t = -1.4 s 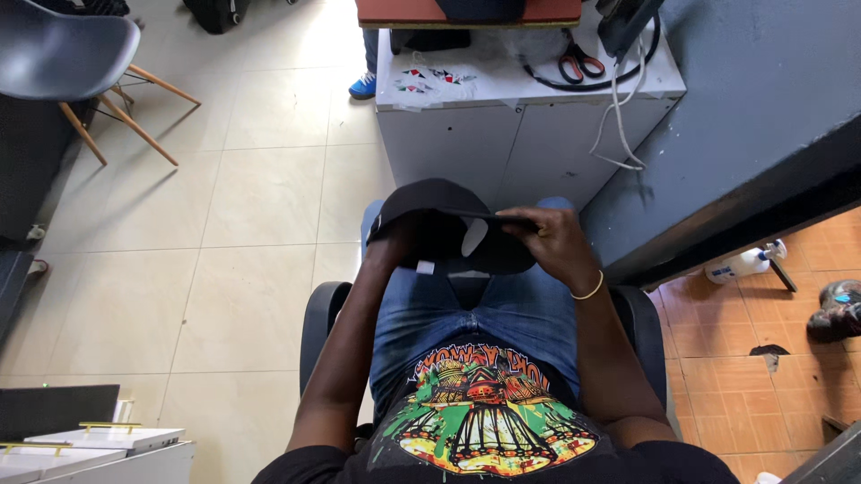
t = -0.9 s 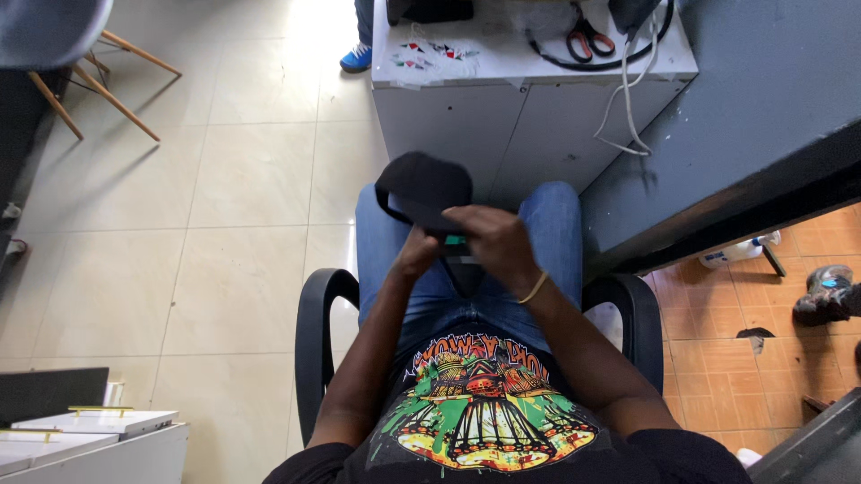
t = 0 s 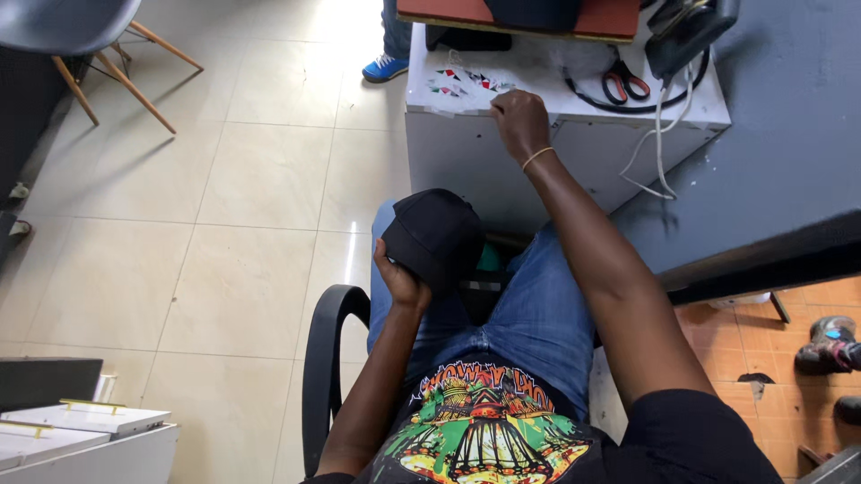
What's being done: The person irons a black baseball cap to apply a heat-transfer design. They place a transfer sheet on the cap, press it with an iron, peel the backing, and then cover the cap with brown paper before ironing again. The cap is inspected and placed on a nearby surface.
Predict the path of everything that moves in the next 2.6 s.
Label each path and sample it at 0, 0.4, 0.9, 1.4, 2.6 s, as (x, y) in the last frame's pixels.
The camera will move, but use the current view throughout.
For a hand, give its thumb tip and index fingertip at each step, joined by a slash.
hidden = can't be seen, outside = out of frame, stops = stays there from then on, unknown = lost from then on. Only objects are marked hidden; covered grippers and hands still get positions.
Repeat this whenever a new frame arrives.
small printed transfer sheet: (490, 86) (468, 76) (478, 79) (496, 93) (461, 253)
left hand: (379, 241)/(406, 220) (384, 238)/(412, 217) (386, 239)/(415, 219) (372, 243)/(424, 217) (409, 248)/(456, 235)
right hand: (487, 109)/(489, 111) (479, 93)/(471, 69) (490, 92)/(481, 80) (498, 89)/(497, 81) (464, 270)/(458, 237)

